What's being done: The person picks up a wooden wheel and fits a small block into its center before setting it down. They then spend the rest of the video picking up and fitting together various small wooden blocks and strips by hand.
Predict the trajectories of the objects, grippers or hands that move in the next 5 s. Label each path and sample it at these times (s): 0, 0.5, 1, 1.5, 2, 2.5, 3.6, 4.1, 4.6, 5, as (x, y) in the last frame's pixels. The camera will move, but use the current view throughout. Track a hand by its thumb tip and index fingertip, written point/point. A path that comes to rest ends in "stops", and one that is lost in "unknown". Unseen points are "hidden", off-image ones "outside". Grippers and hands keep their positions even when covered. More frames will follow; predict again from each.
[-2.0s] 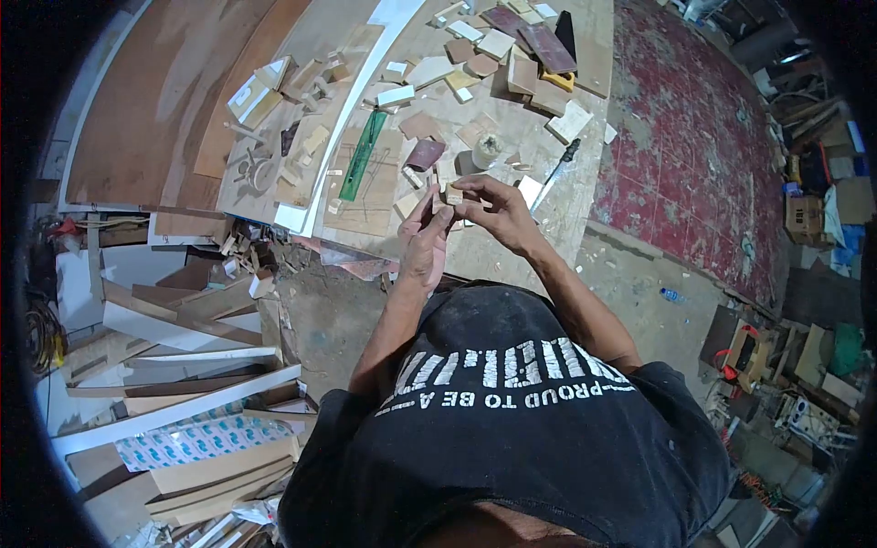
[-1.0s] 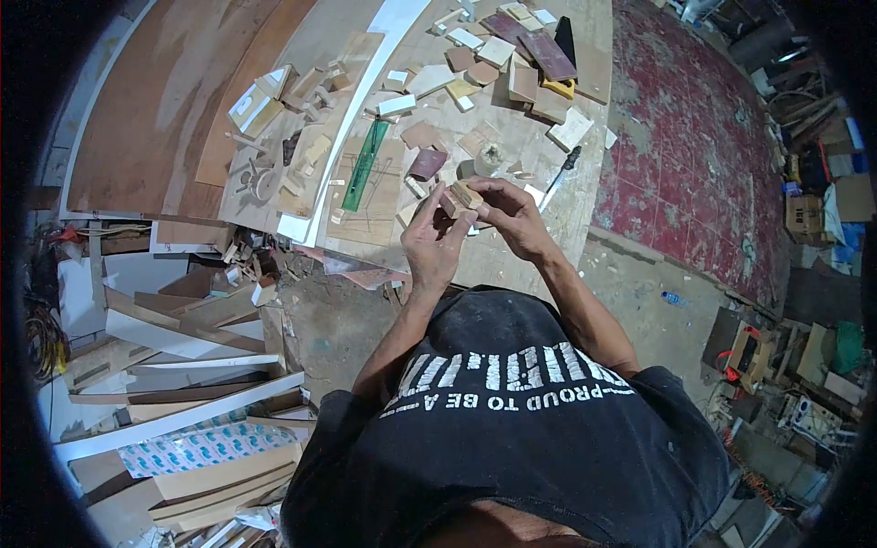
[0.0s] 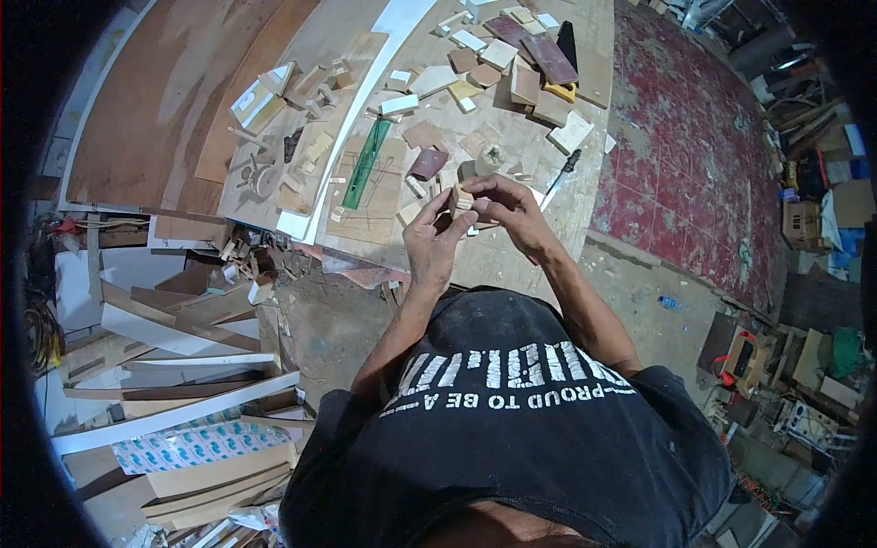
small glued wooden block assembly: (447, 208) (452, 205) (452, 201) (435, 216) (379, 257) (391, 290) (368, 253) (374, 248) (427, 87) (443, 69)
small brown wooden block: (463, 199) (468, 202) (471, 206) (487, 220) stops
white square wooden block: (499, 55) (499, 55) (499, 55) (499, 55) (499, 55) (499, 55) (495, 47) (514, 55) (508, 75) (508, 75)
left hand: (474, 215)/(454, 190) (466, 214)/(452, 192) (455, 205)/(448, 188) (435, 214)/(422, 200) (379, 256)/(364, 253) (391, 289)/(373, 285) (369, 250)/(356, 246) (374, 250)/(359, 244) (436, 87)/(420, 82) (440, 68)/(433, 66)
right hand: (478, 203)/(468, 189) (482, 208)/(475, 193) (490, 190)/(478, 176) (490, 225)/(491, 203) (561, 182)/(565, 176) (505, 125)/(507, 112) (500, 64)/(497, 38) (519, 59)/(527, 48) (542, 46)/(548, 39) (529, 25)/(531, 19)

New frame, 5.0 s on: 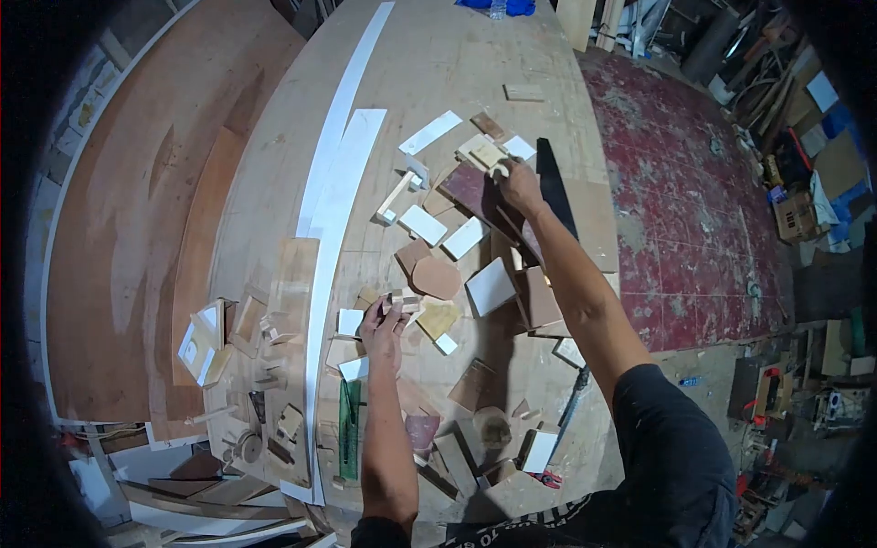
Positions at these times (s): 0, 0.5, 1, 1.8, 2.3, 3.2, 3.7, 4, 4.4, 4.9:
small glued wooden block assembly: (401, 301) (401, 302) (403, 302) (402, 301) (403, 298) (406, 519) (416, 539) outside outside outside
flat brown plywood rectangle: (488, 125) (488, 125) (488, 125) (487, 125) (504, 121) (471, 534) outside outside outside outside
left hand: (397, 306)/(387, 295) (399, 306)/(390, 295) (399, 305)/(390, 296) (396, 302)/(391, 295) (397, 302)/(390, 294) (426, 526)/(408, 508) (425, 547)/(412, 526) outside outside outside
right hand: (499, 174)/(500, 162) (503, 158)/(506, 151) (602, 297)/(609, 281) (496, 146)/(495, 128) (520, 129)/(517, 120) (504, 527)/(488, 522) outside/(469, 547) outside outside outside

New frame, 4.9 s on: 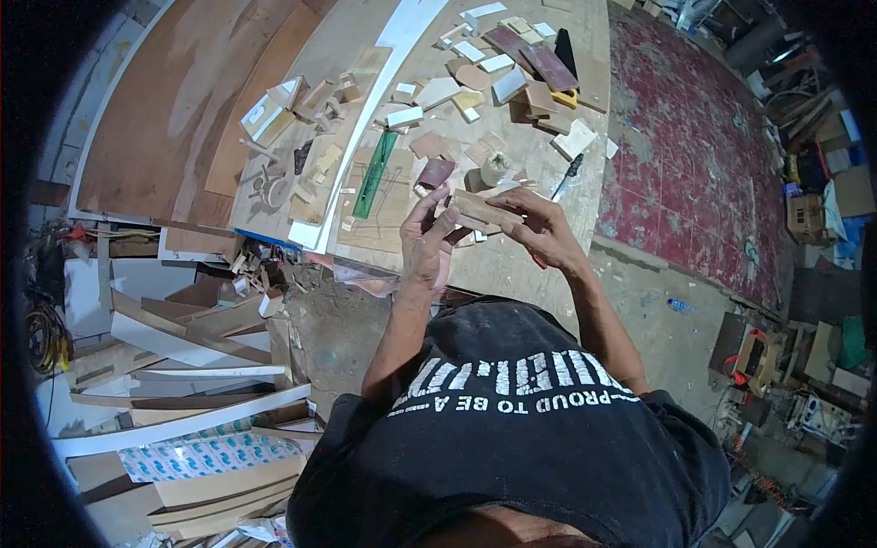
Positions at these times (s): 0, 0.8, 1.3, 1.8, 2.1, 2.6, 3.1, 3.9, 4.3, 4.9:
small glued wooden block assembly: (447, 216) (466, 226) (471, 249) (470, 243) (480, 252) (479, 242) (482, 248) (470, 202) (463, 208) (493, 255)
flat brown plywood rectangle: (484, 212) (497, 242) (497, 257) (506, 232) (506, 234) (513, 223) (518, 207) (515, 216) (513, 210) (501, 249)
left hand: (453, 209)/(448, 189) (482, 227)/(479, 209) (483, 257)/(480, 245) (475, 220)/(480, 207) (483, 225)/(500, 225) (498, 229)/(496, 229) (481, 227)/(497, 214) (488, 225)/(473, 180) (490, 211)/(467, 183) (513, 258)/(503, 237)
right hand: (505, 227)/(491, 204) (498, 225)/(500, 223) (498, 256)/(512, 257) (509, 229)/(502, 203) (510, 234)/(494, 224) (521, 234)/(514, 240) (515, 233)/(516, 202) (520, 226)/(510, 214) (513, 233)/(517, 200) (521, 274)/(523, 259)

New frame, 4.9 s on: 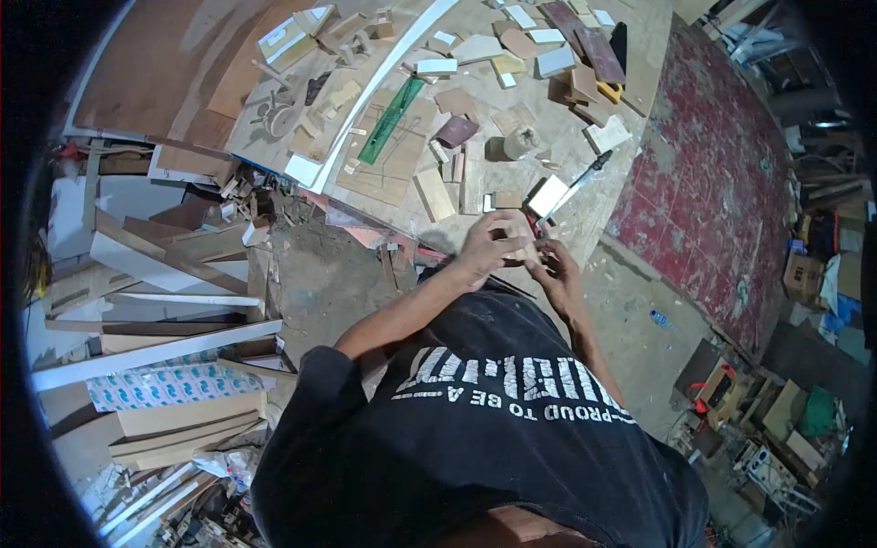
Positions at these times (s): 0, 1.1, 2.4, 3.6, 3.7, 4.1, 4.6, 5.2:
small glued wooden block assembly: (504, 236) (434, 193) (486, 174) (481, 169) (483, 169) (499, 167) (497, 196) (500, 196)
flat brown plywood rectangle: (522, 238) (471, 211) hidden (507, 188) (508, 188) (522, 179) (523, 203) (525, 212)
thick wooden block with a white face: (547, 196) (542, 184) (535, 194) (533, 181) (535, 181) (551, 179) (545, 196) (546, 204)
left hand: (525, 244)/(518, 219) (456, 209)/(442, 172) (519, 208)/(500, 156) (505, 169)/(497, 153) (505, 167)/(498, 153) (519, 179)/(520, 154) (518, 217)/(527, 177) (517, 199)/(515, 179)
right hand: (528, 262)/(534, 246) (566, 184)/(533, 169) (534, 225)/(536, 182) (526, 204)/(530, 168) (526, 204)/(534, 166) (543, 205)/(546, 170) (544, 223)/(541, 185) (549, 233)/(542, 194)

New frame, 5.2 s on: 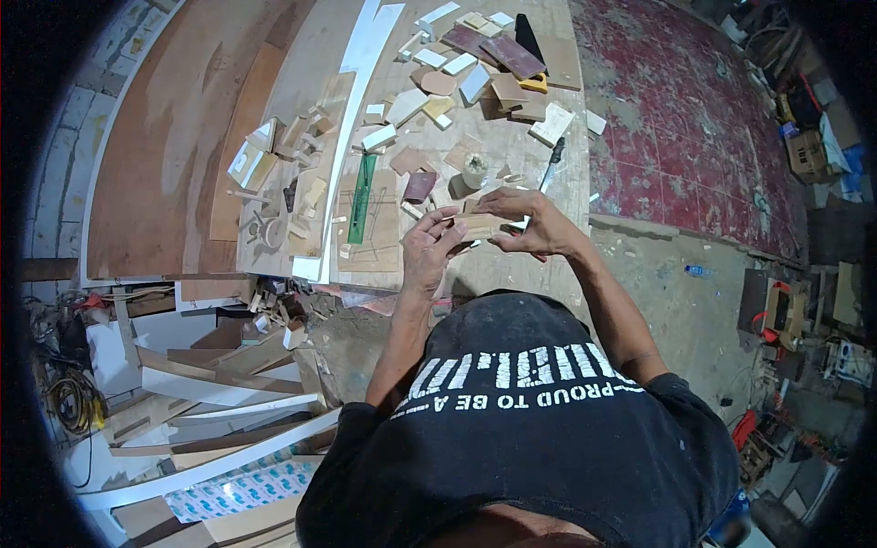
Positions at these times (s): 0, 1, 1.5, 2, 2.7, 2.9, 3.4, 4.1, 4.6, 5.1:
small glued wooden block assembly: (449, 230) (451, 240) (458, 241) (453, 239) (454, 226) (453, 227) (441, 229) (448, 252) stops
flat brown plywood rectangle: (474, 234) (474, 239) (480, 240) (477, 238) (460, 218) (459, 219) (463, 230) (468, 246) stops
thick wooden block with a white face: (486, 219) (489, 226) (495, 228) (490, 225) (481, 221) (480, 220) (468, 223) (481, 229) (475, 230) (476, 220)
left hand: (462, 226)/(458, 210) (475, 248)/(466, 219) (483, 246)/(472, 220) (478, 244)/(465, 219) (473, 225)/(469, 212) (474, 226)/(469, 212) (457, 221)/(455, 217) (478, 257)/(466, 230) (473, 252)/(459, 227) (468, 245)/(457, 221)
right hand: (502, 243)/(481, 212) (502, 249)/(483, 219) (508, 249)/(489, 218) (502, 247)/(484, 215) (482, 242)/(485, 209) (480, 242)/(484, 208) (469, 245)/(468, 207) (492, 250)/(484, 221) (489, 248)/(477, 220) (495, 235)/(485, 190)

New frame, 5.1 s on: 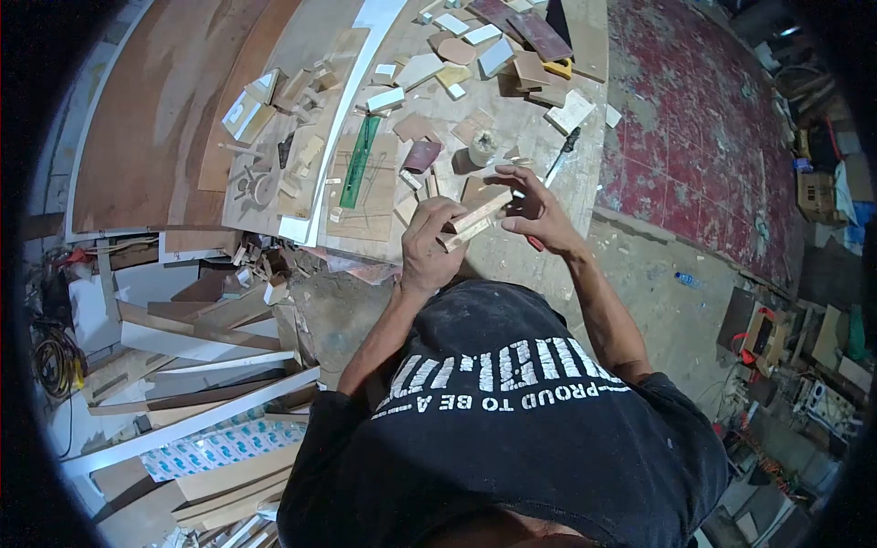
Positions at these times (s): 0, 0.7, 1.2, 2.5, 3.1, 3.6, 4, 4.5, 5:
small glued wooden block assembly: (448, 240) (453, 207) (445, 206) (431, 208) (420, 199) (417, 200) (420, 200) (433, 195) (398, 208)
thick wooden block with a white face: (482, 208) (504, 188) (497, 184) (494, 182) (474, 176) (462, 176) (467, 177) (465, 185) (430, 208)
left hand: (470, 233)/(462, 207) (487, 218)/(474, 189) (480, 215)/(465, 188) (475, 216)/(449, 176) (454, 203)/(439, 171) (440, 196)/(433, 181) (443, 195)/(437, 182) (440, 192)/(440, 186) (418, 201)/(406, 189)
right hand: (501, 228)/(496, 177) (499, 209)/(515, 174) (492, 205)/(508, 170) (492, 207)/(507, 168) (472, 197)/(486, 159) (454, 181)/(469, 165) (458, 180)/(474, 163) (454, 202)/(472, 176) (470, 242)/(483, 196)

